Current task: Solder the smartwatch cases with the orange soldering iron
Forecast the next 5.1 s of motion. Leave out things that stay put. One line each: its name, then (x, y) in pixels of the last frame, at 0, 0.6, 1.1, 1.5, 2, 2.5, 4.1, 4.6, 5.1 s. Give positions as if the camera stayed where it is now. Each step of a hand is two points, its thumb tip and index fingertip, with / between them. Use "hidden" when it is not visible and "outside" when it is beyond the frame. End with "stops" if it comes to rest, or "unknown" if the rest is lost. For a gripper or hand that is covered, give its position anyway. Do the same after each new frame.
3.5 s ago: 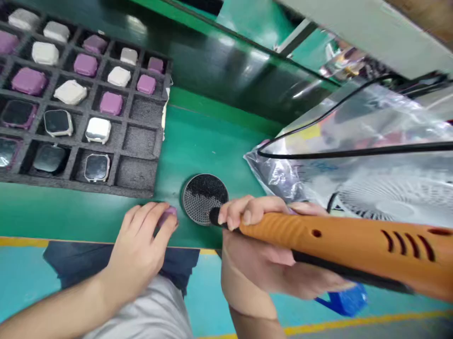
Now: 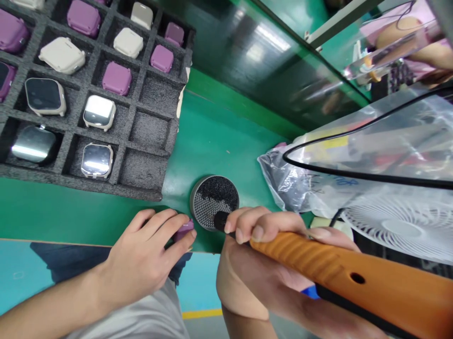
orange soldering iron: (340, 273) (303, 287) (278, 278) (278, 282) (348, 277) (334, 281) (257, 276) (314, 279) (336, 277)
right hand: outside/(306, 233) (329, 318)/(318, 279) (288, 267)/(234, 268) (300, 283)/(283, 254) outside/(325, 238) (389, 319)/(331, 256) (266, 286)/(235, 256) (367, 335)/(320, 250) outside/(312, 244)

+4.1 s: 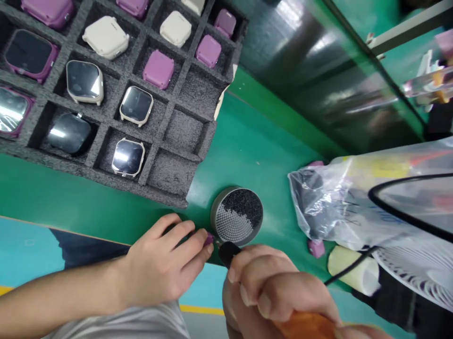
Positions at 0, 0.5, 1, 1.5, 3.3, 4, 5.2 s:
orange soldering iron: (297, 322) outside outside outside outside hidden outside
purple smartwatch case: (205, 241) (199, 237) (204, 239) (201, 241) (193, 143) (183, 129) (183, 129)
left hand: (202, 254)/(211, 246) (203, 253)/(212, 243) (200, 262)/(211, 244) (208, 260)/(214, 247) (192, 146)/(208, 144) (146, 111)/(139, 69) (165, 67)/(153, 37)

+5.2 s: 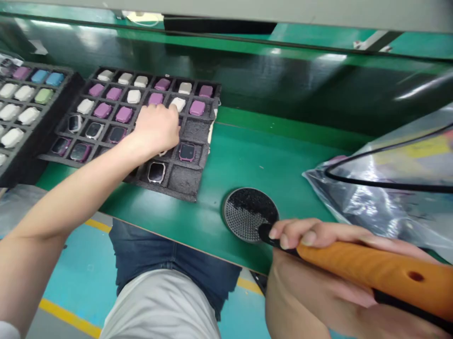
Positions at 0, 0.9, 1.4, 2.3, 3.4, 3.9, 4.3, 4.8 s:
orange soldering iron: (365, 266) (372, 262) (352, 277) (287, 246) hidden (323, 251) (337, 248) (301, 255)
left hand: (173, 124)/(167, 113) (212, 240)/(224, 231) (212, 244)/(227, 236) (213, 243)/(226, 233) (214, 242)/(225, 234) (217, 247)/(225, 234) (219, 251)/(223, 235) (219, 247)/(226, 236)
right hand: outside/(368, 242) outside/(332, 230) (414, 306)/(344, 244) (329, 263)/(289, 226) unknown

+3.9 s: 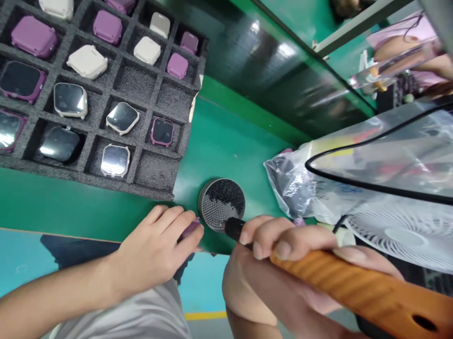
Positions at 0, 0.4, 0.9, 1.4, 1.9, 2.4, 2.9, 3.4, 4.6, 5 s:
orange soldering iron: (340, 281) (340, 268) (315, 285) (297, 277) (288, 279) (273, 270) (295, 276) (346, 270) (304, 275) (287, 275)
left hand: (194, 243)/(202, 229) (195, 247)/(200, 229) (196, 244)/(203, 231) (194, 243)/(201, 231) (193, 242)/(201, 231) (193, 240)/(199, 232) (196, 242)/(199, 231) (191, 240)/(198, 228) (190, 237)/(200, 230) (190, 235)/(199, 229)

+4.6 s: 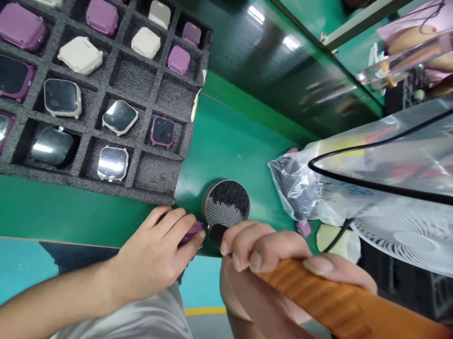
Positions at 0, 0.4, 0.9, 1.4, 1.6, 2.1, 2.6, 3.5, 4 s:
orange soldering iron: (322, 298) (304, 299) (389, 299) (387, 300) (383, 302) outside (351, 302) outside (417, 325)
right hand: (361, 311)/(319, 266) (312, 300)/(300, 268) unknown

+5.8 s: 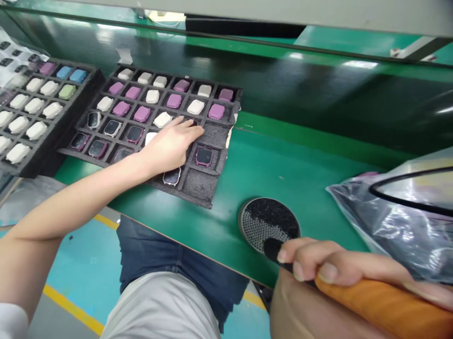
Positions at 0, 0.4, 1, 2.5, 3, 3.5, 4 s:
orange soldering iron: hidden (416, 319) (411, 320) (309, 262) (431, 301) (410, 291) (368, 292)
white smartwatch case: (163, 120) (168, 119) (228, 239) stops
left hand: (182, 138)/(203, 130) (180, 118)/(166, 108) (228, 250)/(239, 245) (229, 250)/(236, 245) (221, 251)/(239, 245) (221, 253)/(238, 249) (232, 258)/(239, 249)

